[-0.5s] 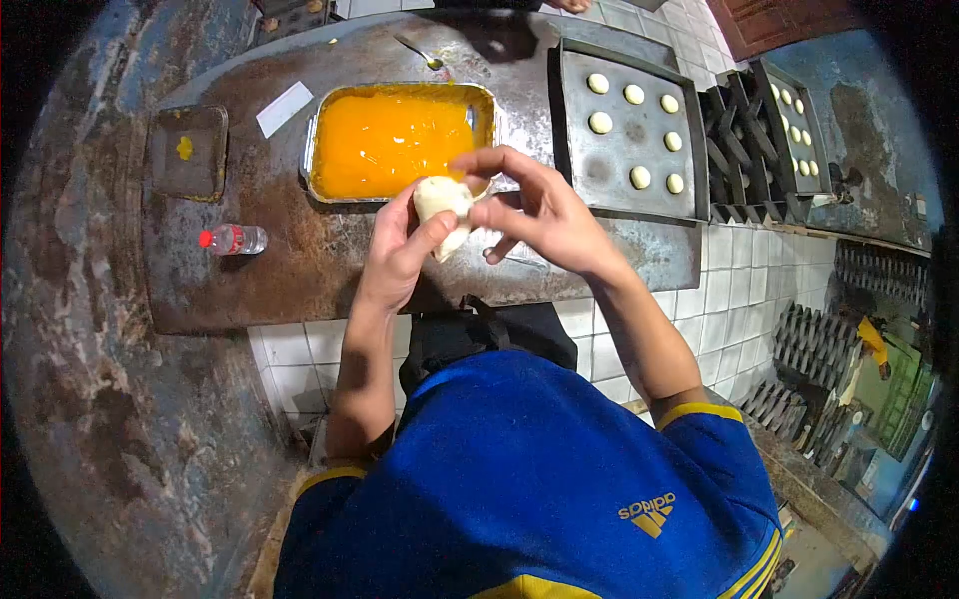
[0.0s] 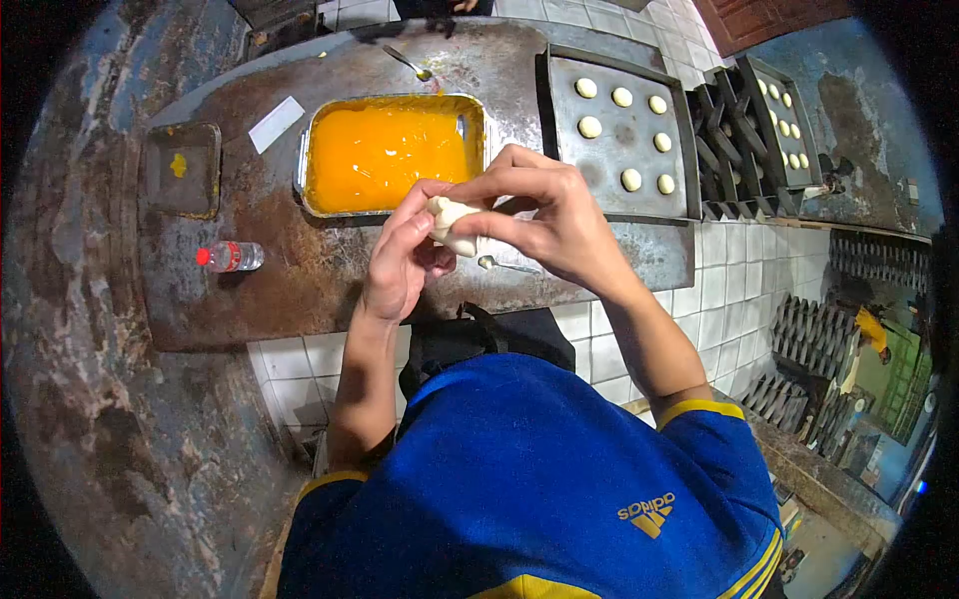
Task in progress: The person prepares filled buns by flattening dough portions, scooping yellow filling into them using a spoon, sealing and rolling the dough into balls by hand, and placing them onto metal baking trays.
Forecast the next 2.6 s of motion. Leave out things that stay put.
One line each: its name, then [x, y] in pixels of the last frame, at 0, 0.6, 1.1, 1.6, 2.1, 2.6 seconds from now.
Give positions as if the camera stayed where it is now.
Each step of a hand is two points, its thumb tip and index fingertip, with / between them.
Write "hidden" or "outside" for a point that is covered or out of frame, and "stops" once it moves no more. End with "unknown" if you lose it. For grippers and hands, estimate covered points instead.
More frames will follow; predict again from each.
white filled dough ball: [453, 223] [460, 181] [635, 173] [666, 154] [637, 159] hidden
left hand: [424, 219]/[455, 196] [443, 180]/[442, 159] [688, 183]/[670, 131] [679, 163]/[665, 123] [639, 172]/[627, 139] [479, 357]/[440, 348]
right hand: [470, 234]/[455, 188] [477, 187]/[469, 162] [620, 174]/[615, 137] [687, 201]/[677, 182] [643, 167]/[636, 151] [591, 186]/[585, 150]

